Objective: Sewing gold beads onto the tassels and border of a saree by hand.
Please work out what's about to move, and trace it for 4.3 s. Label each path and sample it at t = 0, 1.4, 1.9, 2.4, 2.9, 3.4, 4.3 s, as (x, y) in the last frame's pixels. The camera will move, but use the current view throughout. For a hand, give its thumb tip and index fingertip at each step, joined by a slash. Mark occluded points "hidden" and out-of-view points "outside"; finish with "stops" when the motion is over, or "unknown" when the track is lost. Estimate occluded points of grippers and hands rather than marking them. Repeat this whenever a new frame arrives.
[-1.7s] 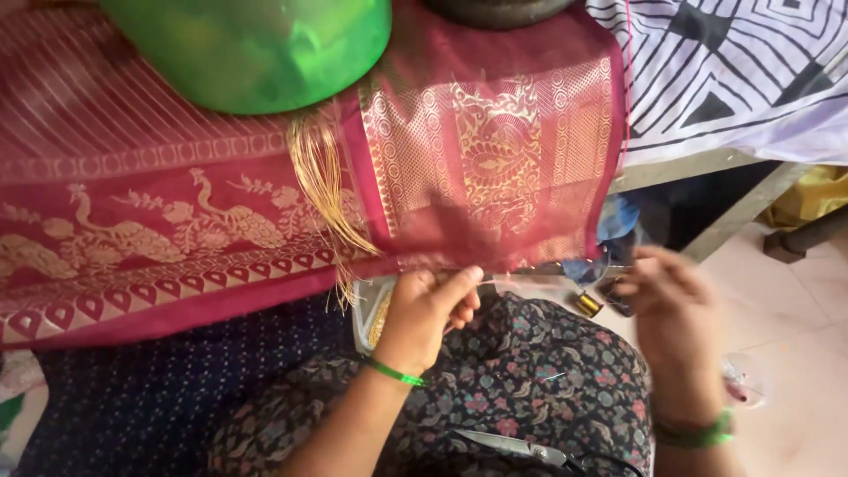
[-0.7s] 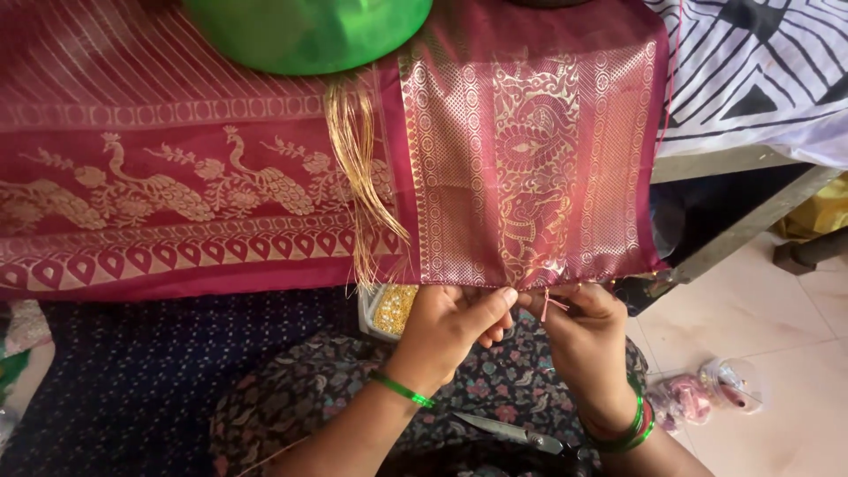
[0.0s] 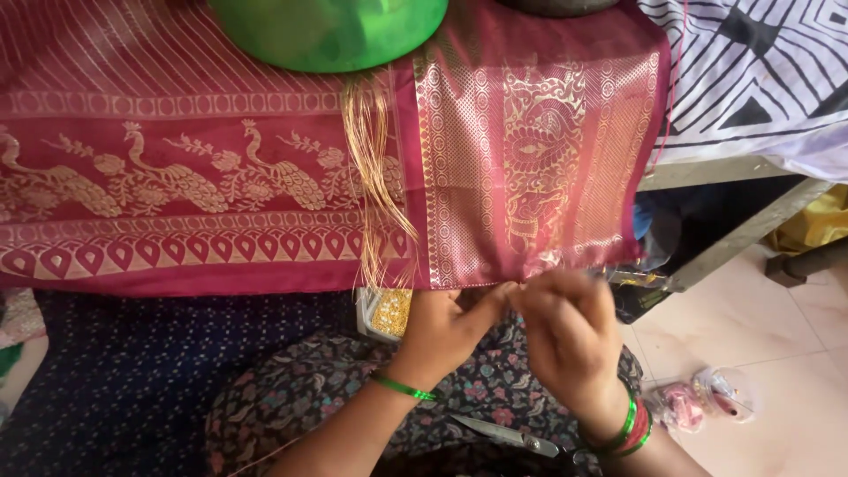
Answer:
needle with pink thread: (517, 289) (501, 288) (566, 296) (566, 296) (533, 298) (519, 300) (520, 316)
left hand: (508, 289)/(511, 276) (487, 309)/(493, 304) (506, 275)/(517, 275) (500, 266)/(508, 268) (507, 313)/(513, 305) (506, 327)/(512, 316) (464, 311)/(479, 311)
right hand: (525, 297)/(521, 293) (523, 279)/(520, 276) (617, 335)/(611, 335) (628, 331)/(625, 331) (582, 316)/(577, 300) (550, 327)/(529, 300) (612, 350)/(605, 340)

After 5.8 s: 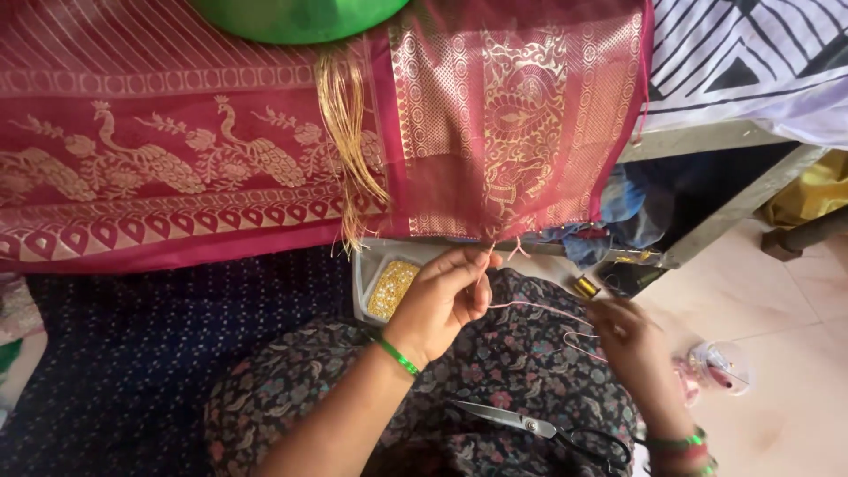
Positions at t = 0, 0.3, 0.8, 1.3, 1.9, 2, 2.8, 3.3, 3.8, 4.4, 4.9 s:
needle with pink thread: (537, 306) (500, 315) (512, 275) (505, 278) (506, 270) (512, 279) (503, 269) (517, 271) (505, 291) (508, 290) (502, 274)
left hand: (479, 258)/(495, 262) (480, 267)/(495, 263) (502, 272)/(508, 248) (491, 268)/(485, 262) (495, 269)/(487, 258) (495, 271)/(491, 265) (488, 276)/(489, 275) (498, 298)/(513, 272) (490, 280)/(486, 275) (492, 281)/(487, 275) (486, 278)/(483, 278)
right hand: (591, 317)/(588, 304) (496, 272)/(482, 260) (530, 268)/(518, 254) (506, 264)/(506, 222) (518, 259)/(511, 244) (529, 266)/(518, 256) (535, 275)/(523, 272) (540, 293)/(528, 282) (504, 276)/(526, 237) (520, 279)/(517, 267) (527, 276)/(523, 273)

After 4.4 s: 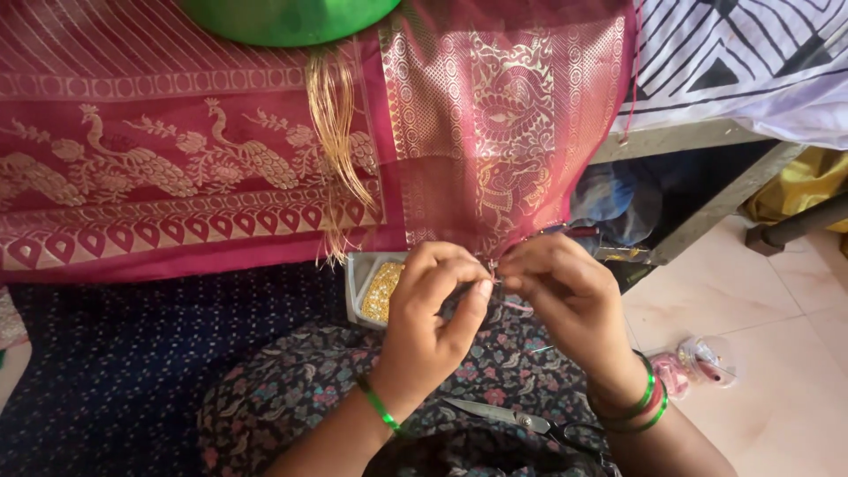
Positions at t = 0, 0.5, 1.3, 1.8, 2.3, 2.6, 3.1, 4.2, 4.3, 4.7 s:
black-handled steel scissors: (533, 424) (533, 424) (533, 424) (574, 431) (605, 351) (558, 315) (561, 371) (535, 383) stops
needle with pink thread: (504, 291) (497, 275) (556, 312) (551, 305) (530, 288) (516, 300) (527, 302) (337, 370) (353, 364) (470, 311)
left hand: (488, 283)/(482, 277) (481, 280)/(478, 279) (481, 249)/(482, 251) (475, 249)/(480, 256) (474, 250)/(476, 255) (466, 260)/(464, 263) (441, 248)/(441, 252) unknown
right hand: (515, 280)/(512, 268) (522, 277)/(518, 274) (561, 427)/(562, 417) (620, 458)/(609, 438) (606, 412)/(626, 383) (570, 387)/(592, 340) (594, 426)/(595, 388) (562, 321)/(559, 315) (570, 315)/(566, 309) (595, 316)/(591, 313)

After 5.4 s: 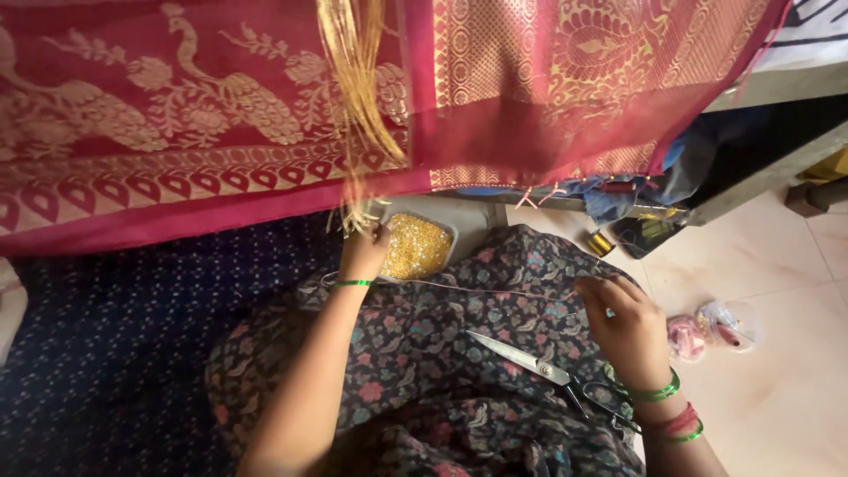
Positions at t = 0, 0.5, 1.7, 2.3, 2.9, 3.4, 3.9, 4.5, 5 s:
needle with pink thread: (470, 289) (472, 291) (470, 291) (464, 292) (456, 287) (455, 288) (451, 289) stops
left hand: (389, 227)/(386, 233) (394, 247)/(396, 246) (402, 232)/(399, 228) (350, 218)/(344, 215) (325, 253)/(326, 250) (397, 257)/(405, 257) (395, 237)/(388, 243) (408, 260)/(411, 258) (396, 245)/(403, 238)
right hand: (585, 291)/(582, 281) (587, 299)/(585, 290) (578, 302)/(575, 291) (570, 302)/(568, 291) (569, 294)/(567, 278) (560, 304)/(557, 295) (552, 300)/(549, 290) (551, 309)/(548, 299) (549, 309)/(546, 300)

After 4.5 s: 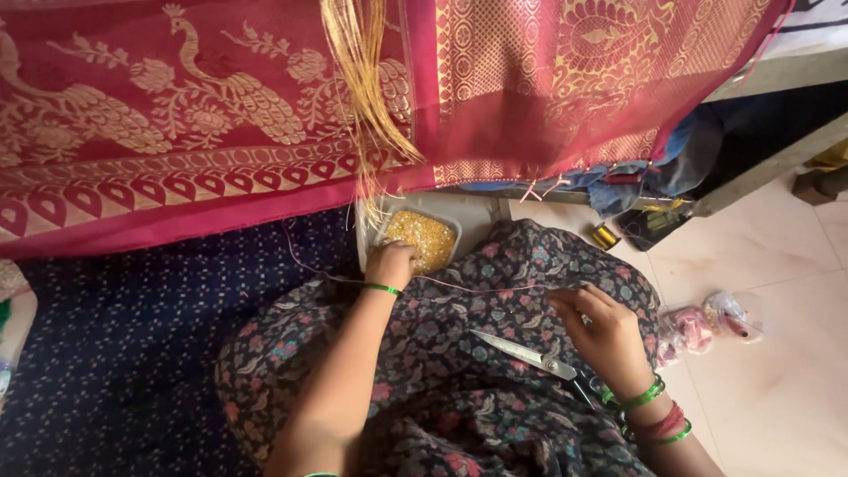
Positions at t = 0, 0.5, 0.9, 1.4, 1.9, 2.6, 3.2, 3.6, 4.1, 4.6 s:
needle with pink thread: (453, 286) (452, 286) (454, 284) (454, 288) (452, 287) (453, 287) (496, 285) (495, 302) (496, 308) (537, 310)
left hand: (411, 259)/(414, 257) (400, 244)/(407, 237) (398, 246)/(407, 235) (410, 254)/(411, 254) (386, 233)/(378, 226) (410, 239)/(402, 241) (469, 290)/(477, 281) (478, 300)/(489, 290) (476, 304)/(483, 296) (513, 317)/(516, 320)
right hand: (556, 304)/(552, 294) (554, 304)/(551, 295) (553, 304)/(551, 296) (551, 311)/(546, 301) (551, 310)/(547, 302) (549, 312)/(544, 301) (519, 304)/(514, 292) (511, 318)/(505, 302) (508, 320)/(503, 308) (577, 291)/(575, 293)

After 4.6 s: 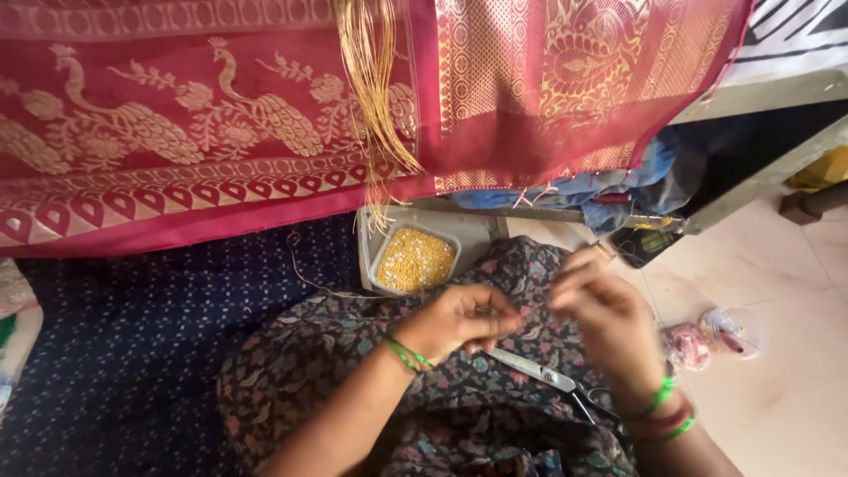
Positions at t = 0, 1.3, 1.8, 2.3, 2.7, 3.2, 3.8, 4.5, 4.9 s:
needle with pink thread: (533, 315) (512, 247) (490, 239) (569, 257) (581, 274) (586, 301) (579, 305) (508, 264) (501, 264)
left hand: (510, 323)/(512, 326) (495, 238)/(499, 238) (475, 224)/(482, 255) (485, 217)/(488, 256) (504, 229)/(511, 225) (501, 228)/(509, 226) (494, 228)/(499, 224) (493, 290)/(496, 276) (491, 291)/(492, 280)
right hand: (570, 297)/(568, 299) (520, 244)/(518, 231) (510, 230)/(510, 218) (656, 322)/(652, 316) (701, 359)/(705, 364) (710, 417)/(720, 415) (738, 409)/(744, 402) (543, 290)/(524, 273) (532, 283)/(517, 269)

